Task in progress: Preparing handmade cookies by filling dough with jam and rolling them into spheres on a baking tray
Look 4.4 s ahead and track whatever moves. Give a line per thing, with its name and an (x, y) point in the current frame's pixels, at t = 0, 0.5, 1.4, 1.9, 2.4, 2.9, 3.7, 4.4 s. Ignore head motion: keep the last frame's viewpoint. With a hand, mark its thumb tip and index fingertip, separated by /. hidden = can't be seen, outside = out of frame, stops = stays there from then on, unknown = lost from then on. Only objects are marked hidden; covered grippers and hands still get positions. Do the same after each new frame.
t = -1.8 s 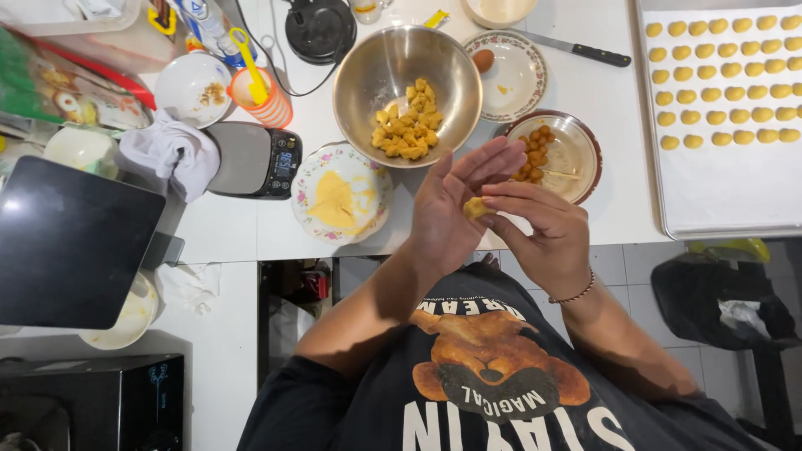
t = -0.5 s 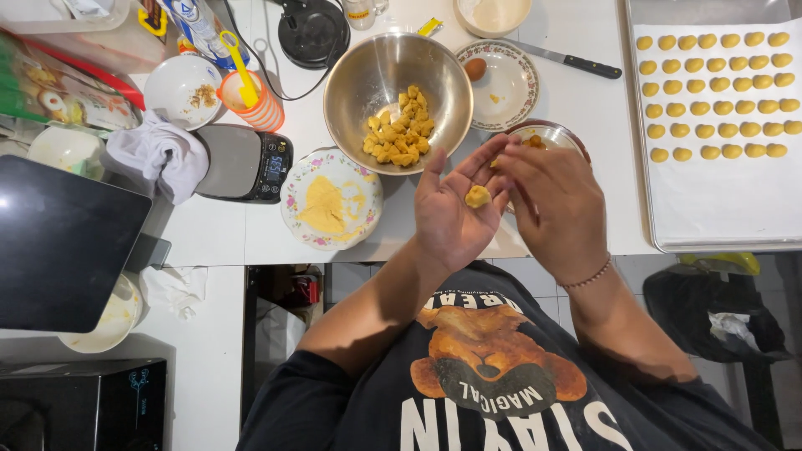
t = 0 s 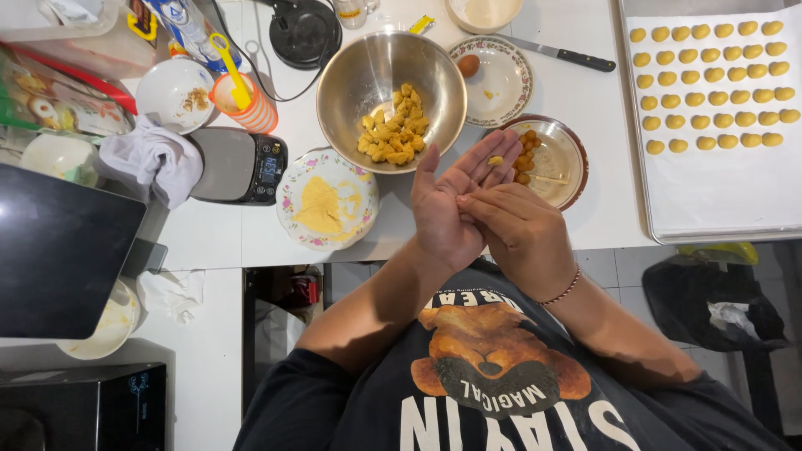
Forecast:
yellow cookie dough piece: (465, 200) (457, 205) (467, 215) (469, 218) (464, 216) (457, 207) (461, 206) (457, 220)
tiny yellow dough scrap: (495, 160) (479, 148) (496, 159) (499, 165) (493, 164) (483, 159) (487, 160) (483, 169)
left hand: (429, 149)/(500, 133) (409, 146)/(481, 119) (417, 160)/(502, 127) (416, 165)/(505, 132) (409, 162)/(502, 130) (403, 159)/(489, 128) (410, 158)/(491, 129) (410, 162)/(490, 138)
right hand: (467, 206)/(458, 204) (514, 257)/(472, 185) (485, 211)/(486, 217) (471, 207)/(475, 209) (468, 209)/(470, 208) (460, 198)/(463, 208) (445, 281)/(448, 214) (475, 309)/(456, 217)

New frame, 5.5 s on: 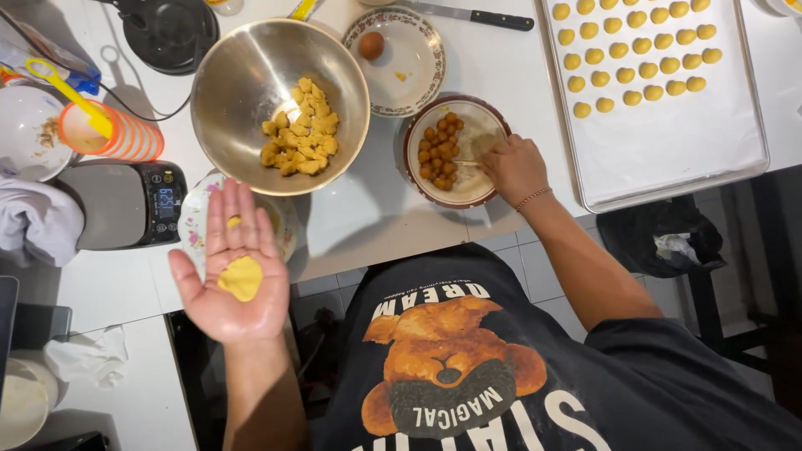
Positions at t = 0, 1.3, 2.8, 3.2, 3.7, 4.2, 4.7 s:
yellow cookie dough piece: (241, 278) (253, 315) (411, 219) (404, 222) (392, 221) (385, 227) (378, 245)
tiny yellow dough scrap: (233, 222) (228, 262) (427, 154) (416, 157) (403, 156) (409, 169) (400, 199)
wooden toothpick: (470, 163) (453, 155) (443, 203) (448, 206) (508, 128) (480, 161) hidden
orange-brown jam ball: hidden hidden (411, 216) (408, 219) (393, 216) (387, 222) (379, 242)
left hand: (174, 253)/(214, 194) (181, 310)/(202, 242) (341, 162)/(425, 112) (342, 159)/(412, 115) (330, 162)/(399, 117) (337, 170)/(410, 137) (322, 186)/(410, 160)
right hand: (482, 166)/(481, 162) (477, 155)/(476, 157) (473, 200)/(452, 199) (509, 212)/(470, 205) (529, 157)/(526, 145) (490, 157)/(488, 158) (401, 191)/(398, 192)

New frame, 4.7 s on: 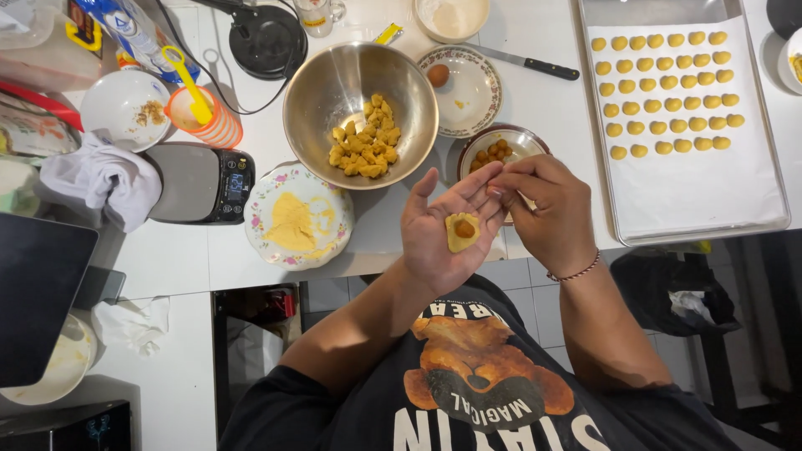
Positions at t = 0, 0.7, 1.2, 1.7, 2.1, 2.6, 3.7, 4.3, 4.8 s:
yellow cookie dough piece: (462, 232) (447, 233) (446, 221) (463, 231) (478, 238) (520, 217) (598, 217) (594, 210) (601, 178)
tiny yellow dough scrap: (494, 189) (445, 232) (444, 216) (469, 231) hidden hidden hidden hidden hidden
orange-brown jam ball: (464, 229) (447, 230) (450, 220) (471, 233) (479, 236) hidden hidden (594, 210) (601, 179)
left hand: (427, 170)/(498, 161) (411, 173)/(485, 161) (413, 161)/(488, 142) (429, 176)/(475, 138) (440, 188)/(458, 156) (479, 180)/(478, 164) (545, 162)/(573, 164) (503, 184)/(539, 179) (592, 195)/(587, 175)
right hand: (495, 182)/(493, 183) (445, 230)/(450, 227) (444, 281)/(445, 217) (474, 236)/(483, 205) (475, 242)/(485, 225) (515, 224)/(518, 206) (621, 217)/(615, 205) (598, 215)/(591, 198) (611, 182)/(601, 171)

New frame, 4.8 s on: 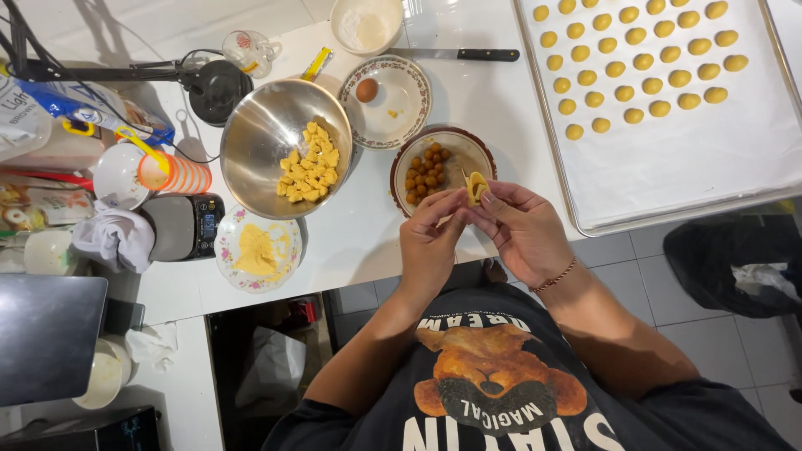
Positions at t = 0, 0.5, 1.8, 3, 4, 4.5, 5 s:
yellow cookie dough piece: (476, 188) (452, 199) (428, 209) (424, 219) (420, 209) (424, 200) (427, 187)
left hand: (467, 208)/(462, 187) (446, 216)/(434, 198) (433, 222)/(416, 200) (425, 230)/(408, 208) (426, 219)/(417, 203) (427, 206)/(416, 186) (422, 196)/(422, 179)
right hand: (484, 192)/(481, 179) (457, 205)/(456, 179) (441, 204)/(428, 196) (426, 230)/(431, 196) (425, 216)/(426, 200) (443, 191)/(432, 183) (435, 192)/(435, 176)

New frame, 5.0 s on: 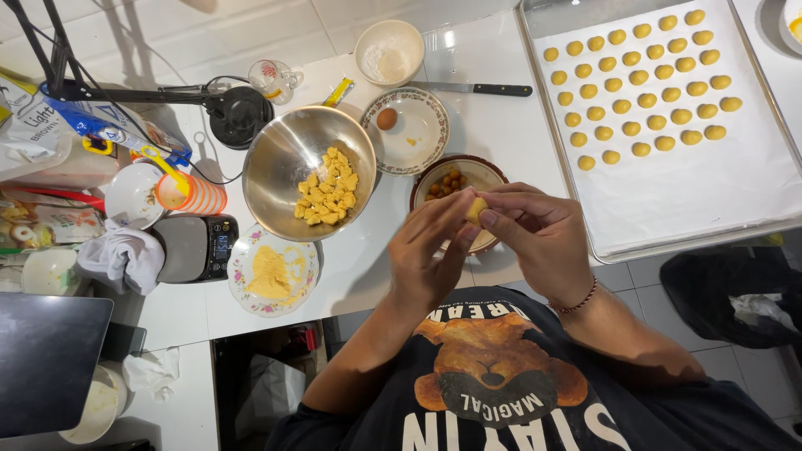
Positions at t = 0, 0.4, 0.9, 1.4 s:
yellow cookie dough piece: (477, 209) (473, 204) (485, 209) (518, 223)
left hand: (476, 218)/(480, 201) (456, 204)/(459, 190) (482, 217)/(476, 198) (512, 236)/(508, 222)
right hand: (481, 214)/(480, 199) (472, 221)/(470, 182) (479, 220)/(477, 188) (531, 228)/(513, 198)

